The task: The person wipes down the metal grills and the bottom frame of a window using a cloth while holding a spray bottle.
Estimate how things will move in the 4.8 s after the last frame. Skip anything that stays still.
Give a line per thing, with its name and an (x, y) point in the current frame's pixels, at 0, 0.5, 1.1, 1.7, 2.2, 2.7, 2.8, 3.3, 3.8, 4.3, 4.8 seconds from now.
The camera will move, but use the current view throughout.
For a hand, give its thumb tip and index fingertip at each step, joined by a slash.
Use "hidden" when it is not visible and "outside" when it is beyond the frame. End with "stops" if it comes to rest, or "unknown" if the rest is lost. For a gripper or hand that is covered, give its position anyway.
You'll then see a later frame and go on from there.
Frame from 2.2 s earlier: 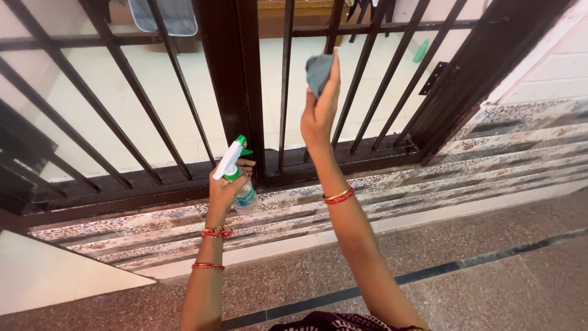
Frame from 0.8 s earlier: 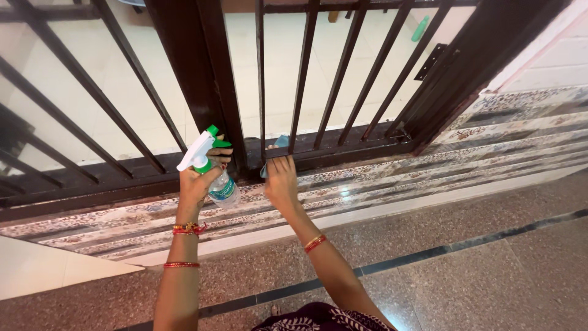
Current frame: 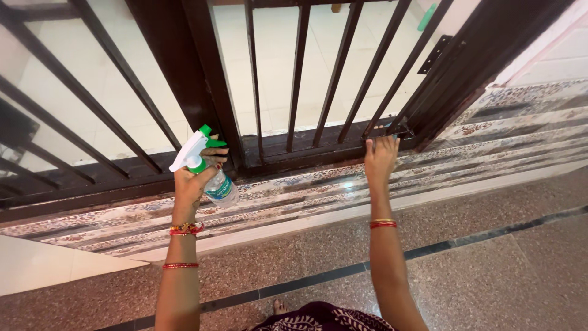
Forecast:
grey-blue cleaning cloth: (382, 133) (275, 143) (377, 129) (297, 144) (312, 153) (369, 133) (353, 133) (283, 147) (362, 132) (316, 141) (292, 154)
right hand: (364, 139)/(372, 137) (261, 167)/(266, 146) (354, 145)/(362, 137) (280, 166)/(285, 143) (315, 164)/(311, 150) (353, 143)/(361, 135) (331, 152)/(339, 154) (279, 171)/(277, 156) (343, 143)/(347, 135) (295, 151)/(305, 142) (302, 165)/(289, 150)

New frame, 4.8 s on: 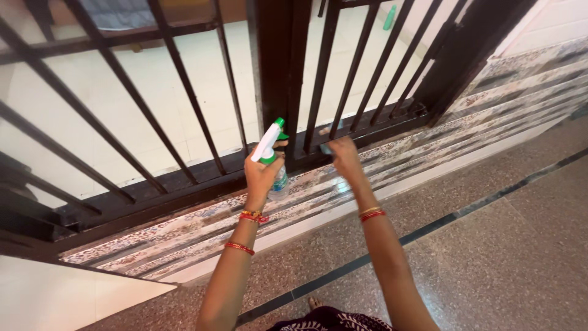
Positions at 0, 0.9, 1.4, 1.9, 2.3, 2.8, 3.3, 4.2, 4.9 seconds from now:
grey-blue cleaning cloth: (329, 143) (321, 153) (362, 66) (345, 96) (324, 129) (363, 162) (354, 143) (395, 121) (328, 151)
left hand: (282, 157)/(277, 138) (285, 156)/(280, 135) (282, 157)/(276, 134) (280, 156)/(274, 130) stops
right hand: (340, 152)/(326, 140) (321, 168)/(314, 148) (369, 68)/(372, 44) (346, 91)/(330, 95) (332, 133)/(328, 116) (373, 161)/(370, 157) (338, 149)/(345, 133) (378, 126)/(380, 121) (338, 156)/(325, 143)

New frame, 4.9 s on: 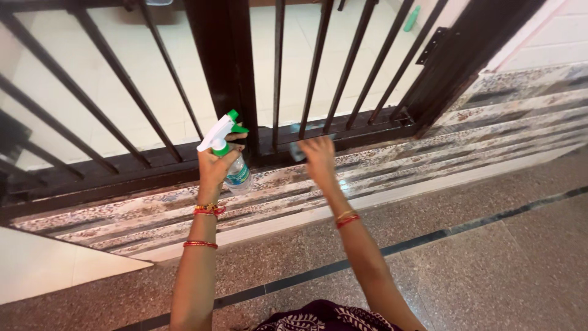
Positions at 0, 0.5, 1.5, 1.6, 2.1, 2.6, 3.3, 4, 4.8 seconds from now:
grey-blue cleaning cloth: (302, 150) (357, 135) (271, 83) (271, 113) (282, 140) (311, 45) (293, 123) (347, 28) (319, 106)
right hand: (313, 156)/(300, 140) (354, 146)/(346, 130) (267, 91)/(276, 71) (266, 115)/(276, 98) (280, 146)/(283, 136) (306, 57)/(330, 29) (297, 130)/(298, 120) (348, 26)/(342, 28) (319, 103)/(317, 95)

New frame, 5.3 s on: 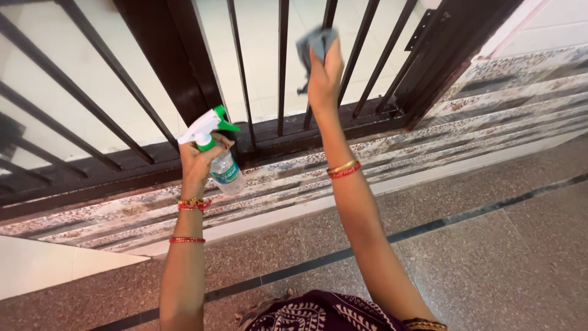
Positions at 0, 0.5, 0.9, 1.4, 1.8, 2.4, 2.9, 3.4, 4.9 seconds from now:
clear spray bottle with green and white trigger: (215, 151) (211, 101) (207, 107) (209, 100) (204, 99) (194, 101) (193, 99) (189, 100) (184, 102)
grey-blue cleaning cloth: (315, 49) (300, 115) (296, 117) (301, 47) (294, 80) (369, 52) (327, 17) (303, 115) (331, 110)
left hand: (222, 149)/(220, 124) (221, 92)/(218, 60) (216, 96)/(220, 63) (212, 88)/(208, 55) (207, 84)/(204, 51) (196, 86)/(195, 55) (192, 83)/(186, 51) (188, 85)/(180, 51) (184, 88)/(177, 53)
right hand: (313, 45)/(311, 35) (300, 113)/(306, 102) (295, 115)/(300, 103) (302, 46)/(300, 31) (293, 78)/(289, 69) (351, 71)/(381, 33) (326, 18)/(325, 5) (308, 117)/(312, 101) (331, 116)/(344, 95)

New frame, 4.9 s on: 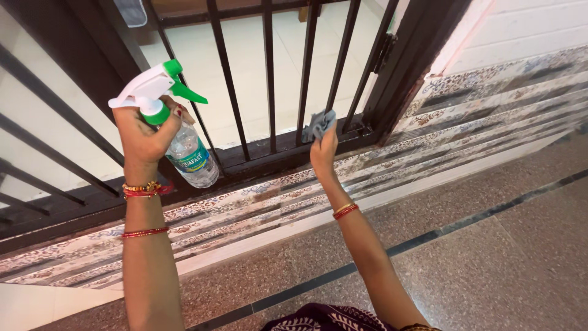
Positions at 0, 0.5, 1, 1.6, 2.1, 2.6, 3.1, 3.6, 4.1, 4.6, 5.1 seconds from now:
clear spray bottle with green and white trigger: (175, 126) (173, 129) (175, 128) (181, 126) (182, 131) (182, 129) (176, 132) (179, 129) (170, 199) (185, 254) (158, 276)
grey-blue cleaning cloth: (319, 126) (393, 85) (345, 110) (351, 142) (295, 160) (268, 170) (338, 148) (249, 160) (343, 143) (262, 159) (249, 186)
left hand: (175, 113)/(167, 81) (177, 115)/(170, 87) (178, 116)/(171, 88) (181, 113)/(174, 83) (184, 118)/(180, 89) (186, 116)/(181, 88) (179, 119)/(171, 92) (180, 116)/(161, 85) (172, 186)/(166, 169) (183, 243)/(174, 233) (161, 264)/(154, 252)
right hand: (320, 132)/(330, 111) (388, 94)/(395, 77) (345, 120)/(335, 105) (356, 145)/(357, 136) (287, 169)/(279, 156) (276, 176)/(264, 159) (335, 163)/(329, 143) (235, 188)/(234, 159) (338, 148)/(337, 135) (264, 175)/(261, 163) (254, 183)/(254, 170)

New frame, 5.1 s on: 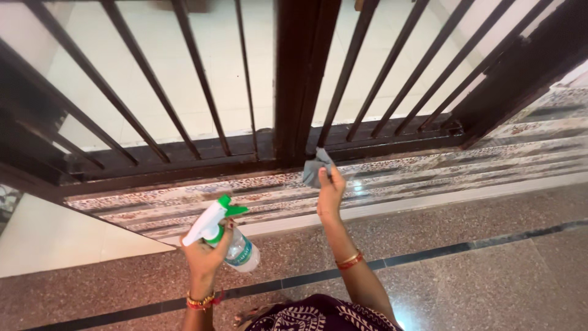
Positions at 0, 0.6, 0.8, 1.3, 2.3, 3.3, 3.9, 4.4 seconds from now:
clear spray bottle with green and white trigger: (226, 236) (219, 258) (216, 260) (207, 260) (184, 278) (106, 287) (91, 286) (100, 285)
grey-blue cleaning cloth: (317, 166) (309, 115) (302, 151) (285, 125) (241, 153) (160, 171) (134, 174) (214, 161)
left hand: (230, 225)/(224, 213) (225, 249)/(222, 235) (224, 252)/(221, 239) (212, 251)/(206, 237) (188, 270)/(182, 257) (102, 276)/(90, 271) (86, 273)/(76, 268) (97, 273)/(89, 268)
right hand: (322, 164)/(324, 151) (304, 118)/(316, 101) (307, 157)/(305, 138) (292, 137)/(293, 119) (233, 164)/(233, 148) (148, 179)/(126, 168) (144, 181)/(122, 169) (206, 176)/(198, 156)

